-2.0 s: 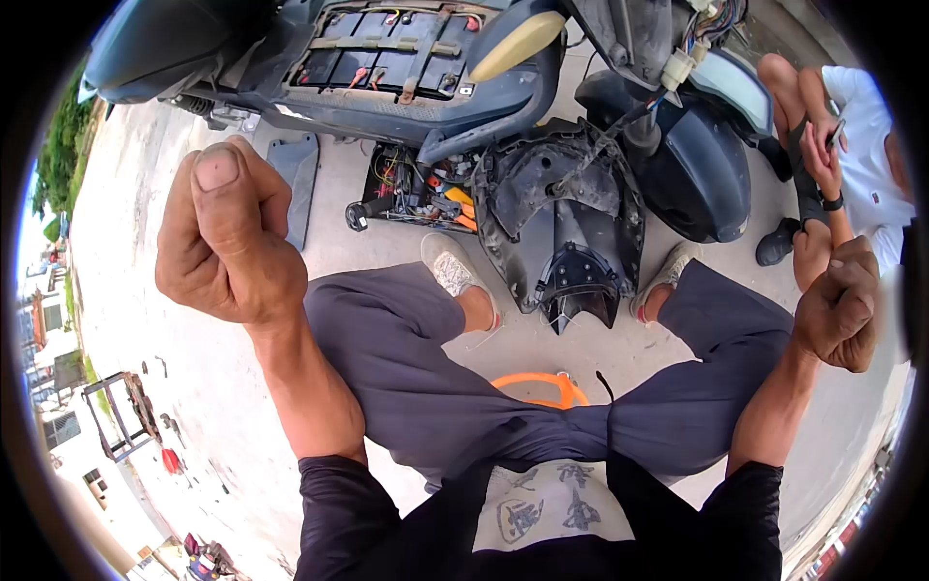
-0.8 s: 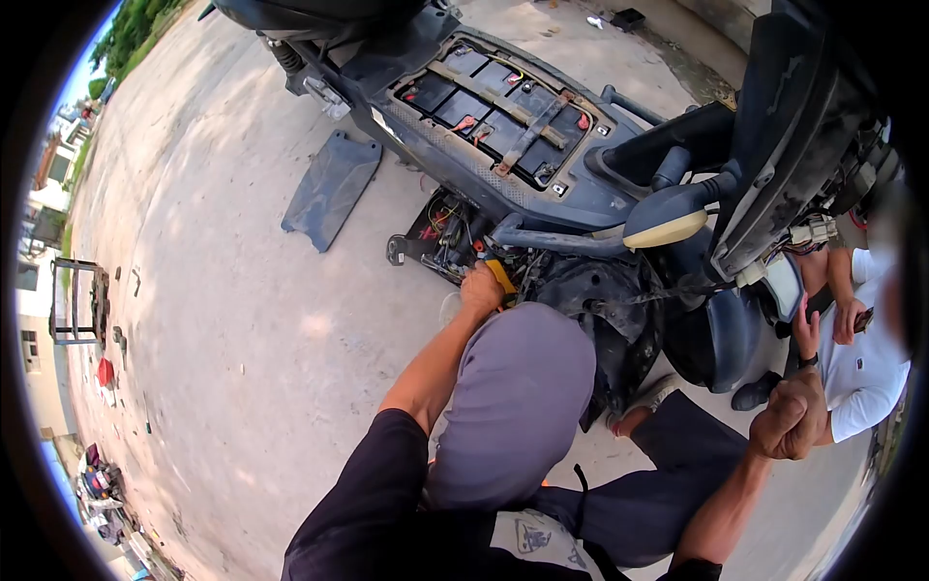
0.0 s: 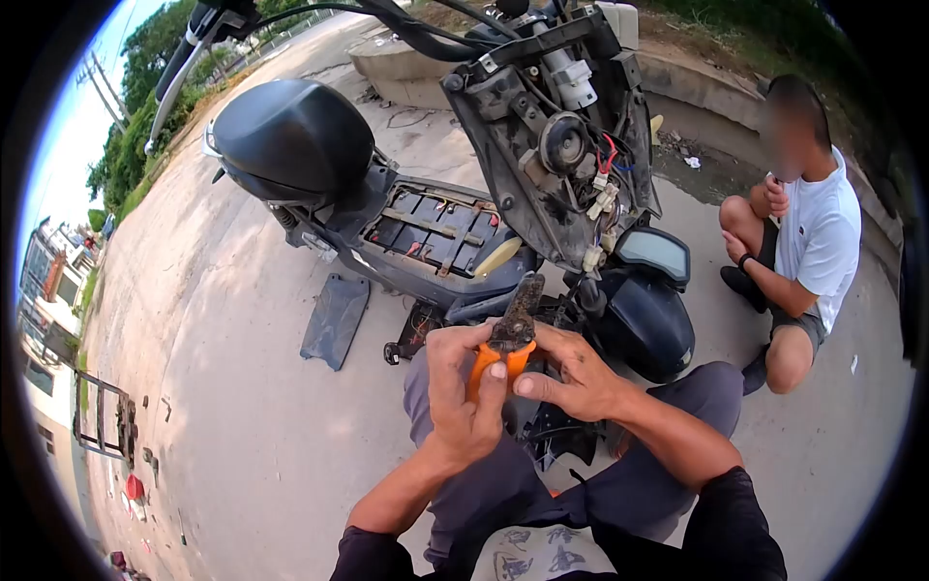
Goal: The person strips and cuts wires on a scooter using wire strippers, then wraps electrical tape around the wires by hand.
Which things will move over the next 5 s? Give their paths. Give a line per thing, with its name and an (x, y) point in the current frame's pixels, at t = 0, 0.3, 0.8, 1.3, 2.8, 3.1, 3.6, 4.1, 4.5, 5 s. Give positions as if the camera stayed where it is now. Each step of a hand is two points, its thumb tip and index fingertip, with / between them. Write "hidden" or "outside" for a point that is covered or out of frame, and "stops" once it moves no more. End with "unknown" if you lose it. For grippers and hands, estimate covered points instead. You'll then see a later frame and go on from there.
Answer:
orange-handled wire strippers: (508, 341) (643, 290) (677, 276) (668, 262) (667, 253) (667, 250) (668, 245) (670, 249) (665, 250) (676, 234)
left hand: (486, 360)/(482, 328) (623, 310)/(620, 272) (681, 287)/(670, 250) (689, 284)/(681, 242) (667, 266)/(676, 231) (666, 259)/(672, 235) (659, 255)/(670, 231) (674, 264)/(681, 225) (667, 277)/(670, 226) (614, 190)/(596, 149)
right hand: (516, 387)/(497, 333) (620, 310)/(608, 324) (646, 276)/(654, 258) (644, 274)/(662, 251) (654, 260)/(682, 240) (649, 258)/(676, 245) (660, 250)/(681, 242) (651, 255)/(675, 246) (638, 258)/(663, 246) (666, 243)/(648, 243)

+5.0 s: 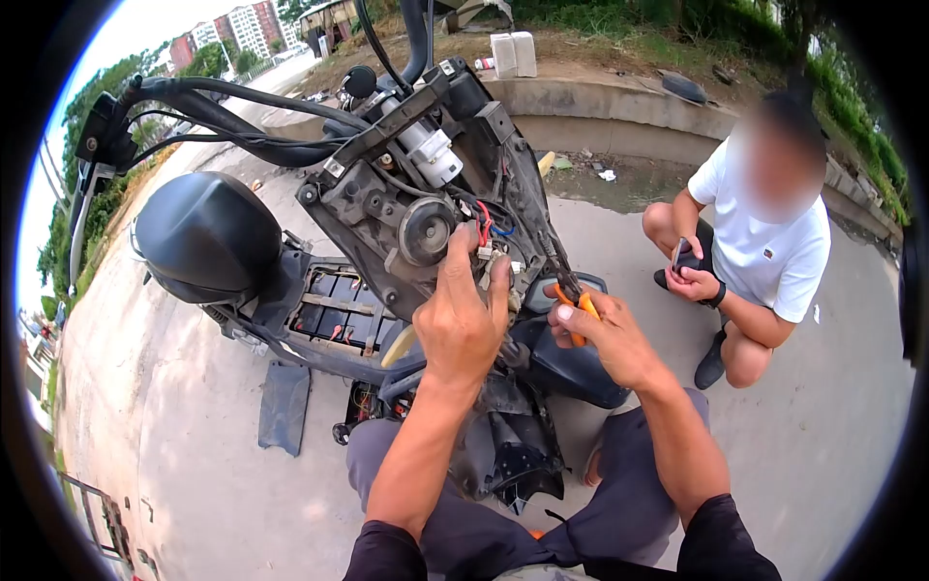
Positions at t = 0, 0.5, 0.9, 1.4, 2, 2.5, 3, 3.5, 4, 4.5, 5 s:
orange-handled wire strippers: (570, 290) (570, 270) (547, 263) (542, 261) (546, 261) (542, 265) (537, 271) (542, 272) (543, 270) (561, 257) (544, 259)
left hand: (495, 262)/(464, 228) (486, 248)/(477, 235) (480, 257)/(475, 246) (478, 260)/(472, 252) (477, 259)/(471, 252) (475, 262)/(469, 255) (476, 261)/(468, 249) (475, 263)/(469, 255) (459, 255)/(480, 247) (460, 246)/(484, 251) (465, 248)/(483, 253)
right hand: (561, 303)/(548, 301) (552, 289)/(586, 318) (531, 286)/(576, 309) (527, 290)/(579, 300) (533, 288)/(582, 296) (530, 296)/(569, 294) (538, 294)/(568, 292) (551, 283)/(568, 270) (558, 277)/(566, 259) (552, 275)/(581, 265) (537, 285)/(582, 279)

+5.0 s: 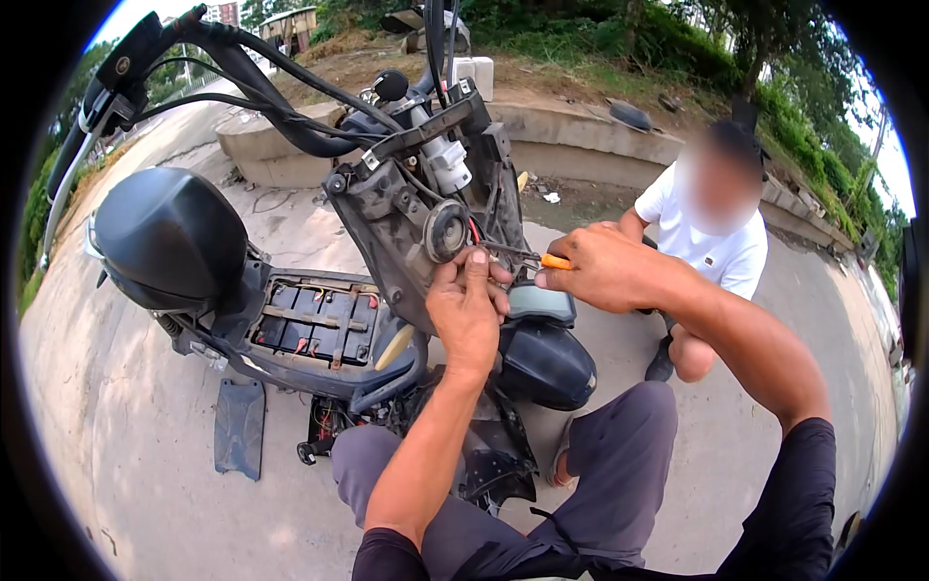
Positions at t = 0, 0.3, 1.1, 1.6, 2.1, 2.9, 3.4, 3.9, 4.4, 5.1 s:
orange-handled wire strippers: (543, 260) (541, 259) (539, 270) (544, 271) (505, 218) (573, 321) (457, 471) (324, 470) (361, 433) (361, 433)
left hand: (476, 249)/(487, 255) (476, 249)/(490, 261) (478, 252)/(493, 263) (477, 251)/(489, 259) (479, 249)/(492, 251) (556, 363)/(530, 323) (440, 476)/(436, 454) (327, 464)/(319, 460) (356, 467)/(344, 470) (459, 473)/(453, 476)
right hand: (540, 281)/(572, 278) (542, 279)/(573, 277) (538, 286)/(561, 285) (549, 279)/(558, 269) (489, 235)/(494, 234) (572, 330)/(547, 324) (474, 436)/(478, 397) outside/(489, 570) outside (561, 348)/(573, 372)

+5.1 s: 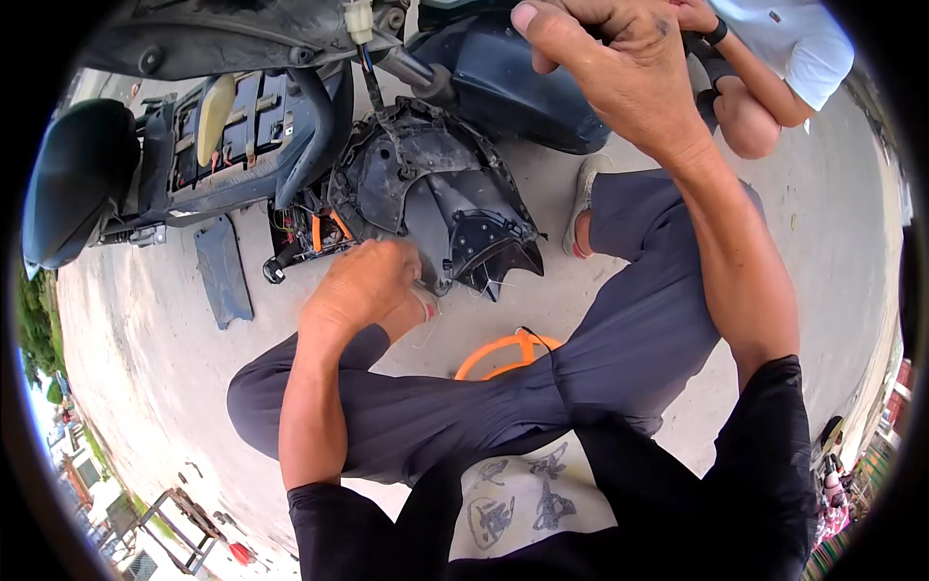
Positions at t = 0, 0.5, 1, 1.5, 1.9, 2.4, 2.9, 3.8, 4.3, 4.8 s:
left hand: (406, 268)/(401, 272) (477, 257)/(474, 239) (502, 186)/(559, 227) (423, 231)/(485, 220) (365, 256)/(421, 241) (364, 264)/(404, 253) (412, 262)/(439, 270) (523, 367)/(526, 354) (500, 345)/(503, 320) (444, 346)/(436, 342)
right hand: (518, 16)/(557, 71) (539, 50)/(563, 41) (412, 242)/(449, 183) (516, 299)/(501, 299) (485, 330)/(446, 336) (442, 323)/(401, 346) (445, 358)/(417, 342) (513, 431)/(493, 405) (456, 354)/(415, 352) (425, 348)/(393, 348)

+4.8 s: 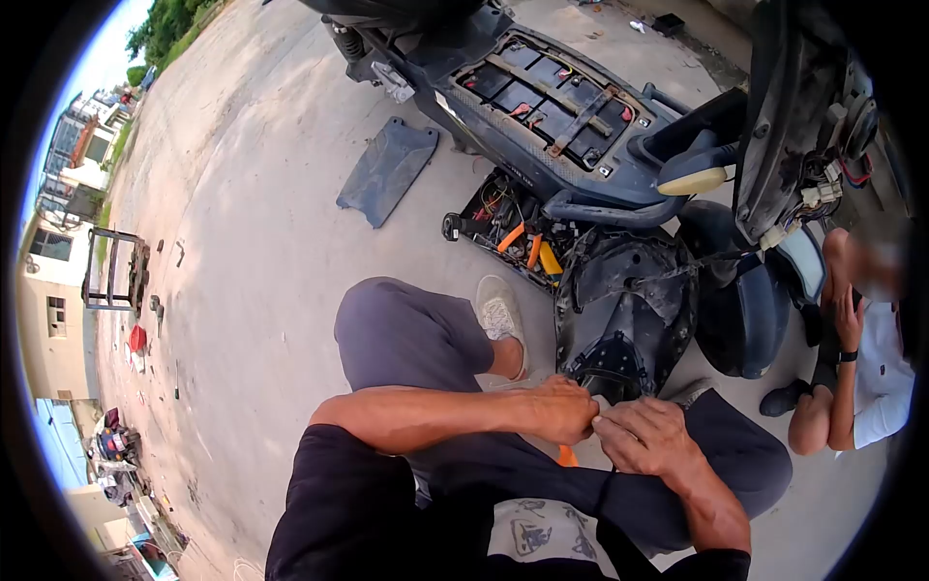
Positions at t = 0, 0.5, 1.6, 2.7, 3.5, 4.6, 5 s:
black scooter front fairing with headlight: (624, 312) (624, 312) (626, 315) (653, 361) (659, 352) (610, 325) (620, 315)
left hand: (585, 430)/(573, 420) (551, 433)/(552, 425) (585, 309)/(568, 288) (596, 433)/(581, 401) (594, 428)/(582, 398) (557, 310)/(546, 290) (559, 301)/(546, 279)
right hand: (608, 433)/(602, 419) (604, 395)/(595, 384) (668, 349)/(682, 344) (689, 372)/(688, 354) (692, 374)/(692, 355) (665, 350)/(673, 347) (677, 338)/(681, 335)

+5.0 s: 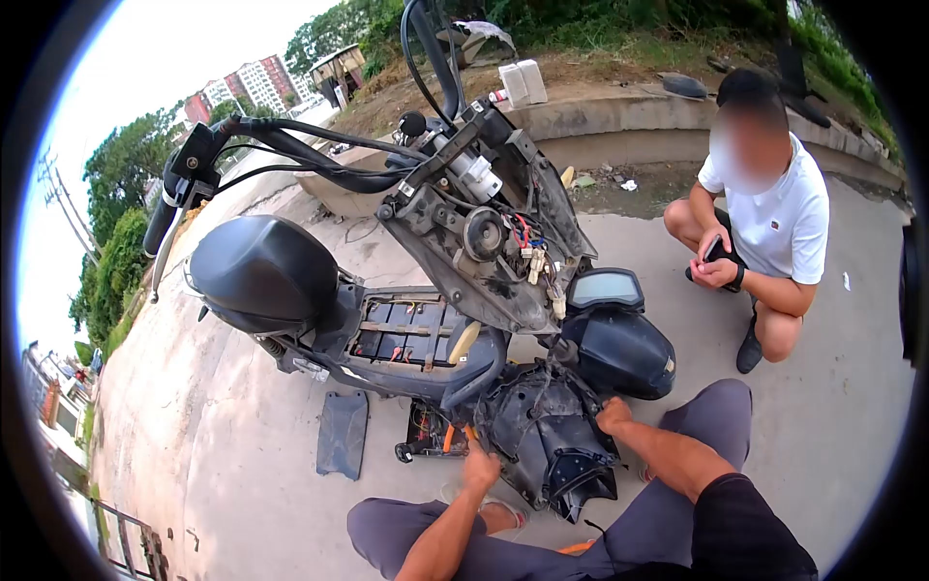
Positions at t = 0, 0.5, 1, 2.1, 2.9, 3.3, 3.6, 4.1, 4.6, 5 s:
left hand: (492, 454)/(476, 447) (498, 452)/(478, 448) (512, 458)/(497, 441) (567, 492)/(548, 497) (563, 489)/(556, 483) (541, 517)/(541, 497) (419, 478)/(415, 462) (380, 452)/(385, 452) (487, 464)/(481, 453) (605, 457)/(606, 445)
right hand: (600, 411)/(605, 407) (592, 419)/(603, 406) (584, 475)/(583, 466) (554, 525)/(557, 522) (521, 237)/(542, 245) (531, 226)/(534, 223) (577, 227)/(572, 199) (561, 236)/(564, 227) (624, 334)/(631, 330) (685, 352)/(685, 349)

